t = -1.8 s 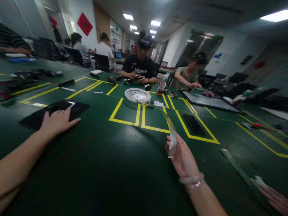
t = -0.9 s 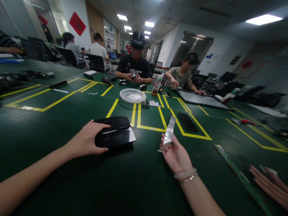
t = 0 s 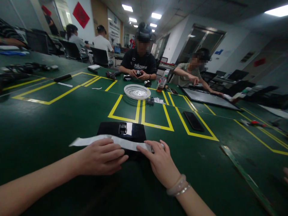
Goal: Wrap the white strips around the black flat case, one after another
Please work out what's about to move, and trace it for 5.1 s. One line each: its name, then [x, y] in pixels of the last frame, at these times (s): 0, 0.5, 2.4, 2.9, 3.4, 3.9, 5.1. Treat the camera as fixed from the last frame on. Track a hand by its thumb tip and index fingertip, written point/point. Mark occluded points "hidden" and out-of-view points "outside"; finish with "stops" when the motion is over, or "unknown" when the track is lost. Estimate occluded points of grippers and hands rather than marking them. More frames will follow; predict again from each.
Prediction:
black flat case: [122, 139] [121, 140] [48, 112] [48, 112] [48, 112] [71, 112] [124, 142]
white flat ribbon strip: [112, 141] [113, 148] [65, 118] [121, 150] [163, 117] [178, 124] [114, 149]
left hand: [118, 163]/[126, 160] [120, 163]/[127, 136] [76, 115]/[70, 109] [114, 151]/[124, 146] [77, 113]/[64, 104] [86, 116]/[78, 105] [117, 155]/[121, 157]
right hand: [153, 154]/[137, 147] [150, 159]/[137, 150] [155, 154]/[157, 162] [143, 167]/[140, 159] [174, 133]/[171, 131] [179, 136]/[176, 133] [149, 159]/[136, 153]

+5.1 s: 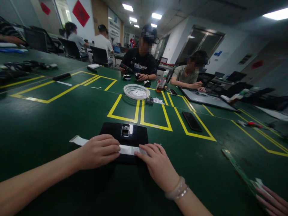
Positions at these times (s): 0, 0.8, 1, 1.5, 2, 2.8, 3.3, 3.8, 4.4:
black flat case: [123, 141] [124, 142] [119, 137] [71, 107] [62, 109] [63, 111] [63, 111] [63, 111] [104, 122]
white flat ribbon strip: [112, 148] [114, 148] [109, 143] [67, 114] [61, 116] [66, 119] [116, 150] [160, 117] [169, 120]
left hand: [115, 154]/[120, 156] [118, 163]/[129, 140] [115, 156]/[124, 135] [83, 115]/[77, 106] [79, 114]/[71, 107] [81, 117]/[81, 106] [109, 154]/[123, 142] [77, 114]/[68, 102] [102, 135]/[105, 115]
right hand: [148, 158]/[134, 152] [151, 152]/[142, 143] [152, 151]/[143, 143] [151, 151]/[143, 145] [151, 152]/[144, 145] [150, 153]/[142, 146] [143, 162]/[140, 157] [170, 133]/[169, 131] [171, 135]/[169, 134]

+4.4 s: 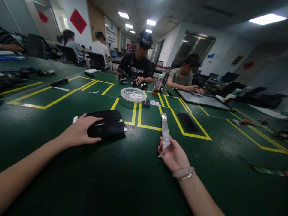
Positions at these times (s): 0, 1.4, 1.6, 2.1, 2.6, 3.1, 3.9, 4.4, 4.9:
black flat case: [101, 125] [122, 149] [123, 149] [87, 116] [53, 115] stops
white flat ribbon strip: [165, 121] [110, 155] [110, 155] [78, 124] [50, 121] [59, 126] [117, 151] [148, 117] [167, 119]
left hand: [100, 138]/[102, 119] [115, 175]/[126, 146] [115, 174]/[127, 146] [93, 127]/[90, 113] [74, 116]/[59, 110] [76, 117]/[68, 112] [110, 152]/[120, 148] [81, 119]/[70, 110] [74, 117]/[60, 107]
right hand: [167, 136]/[165, 135] [141, 163]/[131, 158] [146, 156]/[136, 149] [145, 156]/[143, 156] [146, 156]/[146, 158] [148, 152]/[144, 153] [139, 168]/[137, 158] [165, 135]/[165, 136] [168, 134]/[167, 133]

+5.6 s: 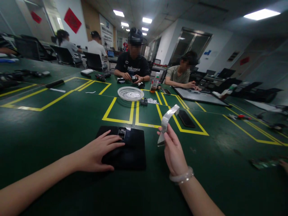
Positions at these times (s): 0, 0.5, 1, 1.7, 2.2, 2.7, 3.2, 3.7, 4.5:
black flat case: [120, 147] [118, 144] [118, 145] [82, 110] [42, 118] [43, 118] stops
white flat ribbon strip: [169, 114] [107, 152] [106, 154] [69, 122] [43, 124] [70, 136] [108, 153] [106, 156] [149, 110]
left hand: [111, 168]/[124, 144] [113, 171]/[122, 163] [114, 169]/[123, 142] [88, 123]/[85, 110] [66, 117]/[52, 112] unknown
right hand: [165, 132]/[166, 123] [144, 158]/[129, 152] [140, 161]/[128, 155] [145, 151]/[136, 144] [145, 151]/[137, 146] [144, 152]/[136, 147] [133, 165]/[129, 148] [131, 172]/[128, 159] [161, 131]/[159, 132]

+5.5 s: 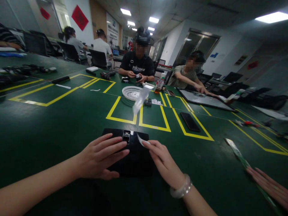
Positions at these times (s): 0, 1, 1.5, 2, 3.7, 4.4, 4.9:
black flat case: [126, 150] [116, 128] [47, 112] [43, 114] hidden [124, 150] [126, 147]
white flat ribbon strip: [137, 108] [103, 136] [46, 118] [45, 121] [144, 133] [155, 125] [118, 150]
left hand: [116, 172]/[128, 152] [112, 149]/[117, 129] [68, 113]/[58, 107] unknown
right hand: [152, 151]/[142, 143] [149, 154]/[141, 148] [148, 155]/[141, 150] [147, 155]/[140, 150] [154, 146]/[155, 135] [162, 141]/[165, 134] [140, 161]/[137, 155]

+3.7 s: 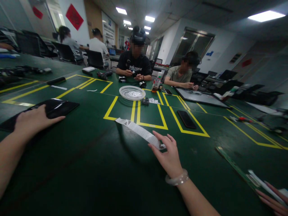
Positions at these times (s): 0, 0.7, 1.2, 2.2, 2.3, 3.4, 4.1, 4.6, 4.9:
black flat case: hidden [122, 148] [124, 146] [114, 138] [106, 126] [49, 117] [49, 117] [50, 114] [98, 123]
white flat ribbon strip: [140, 131] [151, 123] [116, 149] [105, 144] [94, 135] [59, 123] [119, 143] [156, 112] [158, 115]
right hand: [151, 143]/[152, 133] [159, 139]/[161, 132] [138, 158]/[135, 153] [141, 157]/[135, 151] [141, 158]/[134, 152] [140, 160]/[134, 154] [140, 155]/[139, 149] [165, 132]/[163, 129] [164, 133]/[163, 130]

